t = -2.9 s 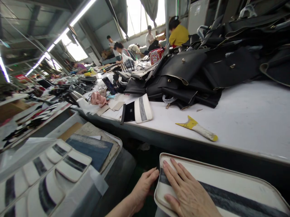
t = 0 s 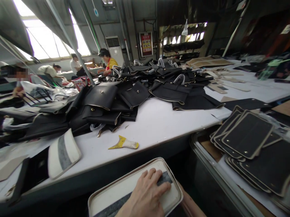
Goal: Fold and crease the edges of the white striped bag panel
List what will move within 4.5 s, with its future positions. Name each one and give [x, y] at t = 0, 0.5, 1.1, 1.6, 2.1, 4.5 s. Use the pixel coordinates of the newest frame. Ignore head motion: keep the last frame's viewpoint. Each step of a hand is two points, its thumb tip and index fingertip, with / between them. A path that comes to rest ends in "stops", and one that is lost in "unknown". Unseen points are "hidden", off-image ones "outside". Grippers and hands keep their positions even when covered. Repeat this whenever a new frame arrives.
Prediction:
black bag with white striped panel: [135, 195] [135, 196] [133, 200] [131, 201] [126, 201] [136, 200]
left hand: [163, 210]/[171, 191] [172, 192]/[169, 177] [171, 194]/[170, 185] [171, 200]/[170, 187] [166, 195]/[165, 190] [122, 212]/[127, 198]

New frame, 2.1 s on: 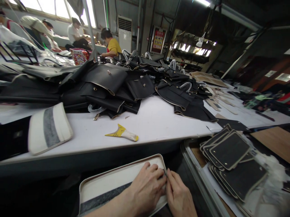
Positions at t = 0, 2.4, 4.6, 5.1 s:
black bag with white striped panel: [123, 191] [132, 191] hidden hidden
left hand: [167, 190]/[164, 185] [124, 201]/[129, 188] unknown
right hand: [170, 181]/[166, 170] [166, 155]/[166, 159] unknown

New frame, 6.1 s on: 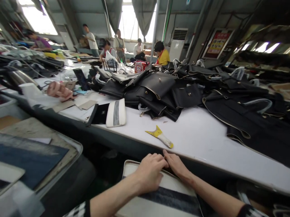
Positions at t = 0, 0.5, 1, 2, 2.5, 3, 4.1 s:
black bag with white striped panel: [159, 195] [153, 193] [148, 192] [137, 189] [138, 187] [139, 191] [157, 188]
left hand: [161, 176]/[167, 171] [151, 170]/[152, 168] [147, 169]/[148, 166] [132, 167]/[136, 164] [128, 166]/[131, 166] unknown
right hand: [163, 150]/[164, 165] [157, 157]/[159, 166] [149, 156]/[151, 166] [135, 156]/[140, 168] [132, 159]/[133, 169] [131, 164]/[128, 161] [165, 170]/[160, 168]

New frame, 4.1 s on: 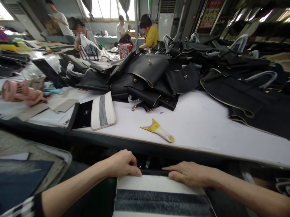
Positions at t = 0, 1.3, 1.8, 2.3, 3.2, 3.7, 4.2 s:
black bag with white striped panel: [161, 200] [166, 216] [165, 214] [159, 203] [165, 209] stops
left hand: [140, 175]/[135, 174] outside outside outside outside outside outside

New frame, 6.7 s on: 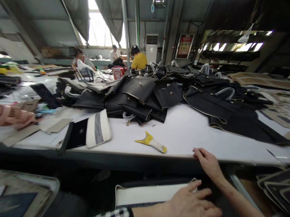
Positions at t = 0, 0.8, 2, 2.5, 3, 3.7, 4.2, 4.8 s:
black bag with white striped panel: [156, 202] [158, 206] [178, 212] [176, 209] [176, 208] [178, 208] [177, 206] [176, 208]
yellow creasing tool with taped handle: [151, 142] [225, 185] hidden hidden [216, 204] outside outside outside
left hand: outside/[219, 215] outside outside outside outside outside outside outside
right hand: [191, 150]/[190, 156] [206, 172]/[203, 179] unknown

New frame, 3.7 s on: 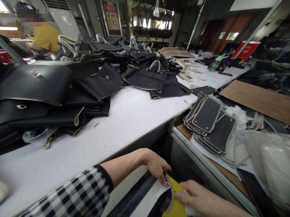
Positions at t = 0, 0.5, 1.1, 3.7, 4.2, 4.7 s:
black bag with white striped panel: [136, 195] [135, 193] [136, 195] [132, 190] [132, 190] [128, 200]
yellow creasing tool with taped handle: [179, 201] [174, 203] [169, 202] hidden hidden [155, 151]
left hand: [163, 190]/[171, 175] [160, 185]/[171, 175] [159, 184]/[171, 173] [139, 160]/[139, 171] [144, 158]/[146, 153] [144, 162]/[146, 156]
right hand: [175, 193]/[180, 207] [168, 194]/[168, 210] [165, 191]/[164, 210] unknown

